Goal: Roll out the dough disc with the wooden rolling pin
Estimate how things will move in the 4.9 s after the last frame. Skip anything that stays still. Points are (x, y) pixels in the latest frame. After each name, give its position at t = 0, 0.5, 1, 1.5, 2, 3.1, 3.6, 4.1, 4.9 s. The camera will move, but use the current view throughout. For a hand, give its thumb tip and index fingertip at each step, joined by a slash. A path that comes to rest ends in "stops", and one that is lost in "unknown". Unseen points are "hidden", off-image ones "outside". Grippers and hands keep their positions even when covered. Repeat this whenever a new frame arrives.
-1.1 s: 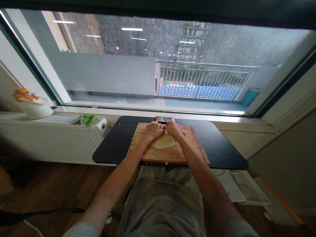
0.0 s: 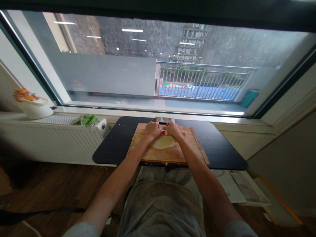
left hand: (159, 126)/(158, 128) (159, 126)/(158, 128) (160, 127)/(161, 128) (160, 127)/(162, 128) (160, 127)/(162, 128) (160, 126)/(159, 129) (155, 125)/(154, 126) (148, 127)/(149, 129) (149, 121)/(150, 122)

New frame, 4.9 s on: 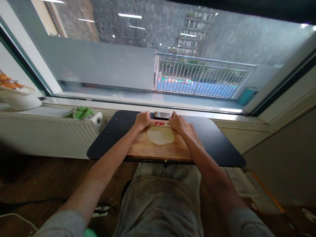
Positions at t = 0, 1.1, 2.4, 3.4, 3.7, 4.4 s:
wooden rolling pin with red label: (159, 124) (160, 130) (162, 135) (162, 131) (162, 132) (162, 138)
left hand: (148, 115)/(149, 117) (150, 124)/(153, 125) (155, 127)/(151, 130) (152, 122)/(150, 125) (152, 126)/(150, 128) (151, 132)/(149, 132)
right hand: (171, 117)/(171, 116) (169, 124)/(168, 126) (173, 130)/(173, 133) (171, 123)/(172, 127) (172, 124)/(171, 123) (173, 134)/(171, 129)

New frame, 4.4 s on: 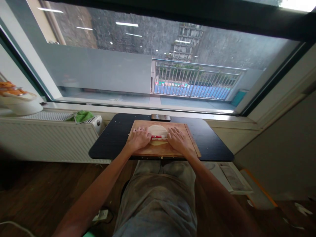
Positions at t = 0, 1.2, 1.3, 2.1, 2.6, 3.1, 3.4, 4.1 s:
wooden rolling pin with red label: (159, 138) (158, 147) (158, 148) (157, 143) (157, 140) (157, 142) (157, 139) (157, 137)
left hand: (149, 133)/(146, 132) (148, 140)/(145, 143) (148, 141)/(145, 143) (148, 133)/(145, 134) stops
right hand: (169, 134)/(167, 129) (169, 144)/(170, 136) (168, 146)/(170, 137) (167, 137)/(168, 133) (167, 134)/(166, 131) (168, 137)/(167, 138) (167, 133)/(166, 135) (164, 128)/(165, 125)

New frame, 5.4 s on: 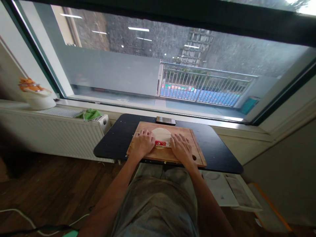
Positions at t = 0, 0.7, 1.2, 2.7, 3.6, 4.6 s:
wooden rolling pin with red label: (161, 144) (171, 138) (175, 129) (163, 141) (166, 135) (167, 135)
left hand: (152, 136)/(152, 136) (152, 128)/(152, 126) (153, 133)/(151, 134) (155, 131)/(155, 132) (158, 128)/(157, 127) (159, 129)/(159, 126)
right hand: (172, 139)/(170, 135) (186, 145)/(186, 144) (185, 140)/(185, 140) (173, 140)/(172, 139) (177, 131)/(177, 128) (177, 131)/(178, 127)

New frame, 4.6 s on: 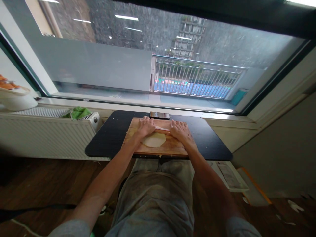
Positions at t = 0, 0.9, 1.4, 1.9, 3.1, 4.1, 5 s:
left hand: (153, 124)/(153, 122) (155, 124)/(154, 123) (155, 123)/(154, 123) (156, 124)/(155, 124) (157, 123)/(156, 121) (154, 117)/(153, 118) (155, 128)/(151, 131)
right hand: (171, 125)/(172, 121) (170, 134)/(167, 128) (170, 124)/(170, 120) (172, 127)/(171, 123) (171, 124)/(170, 119) (170, 122)/(168, 118) (170, 124)/(167, 122)

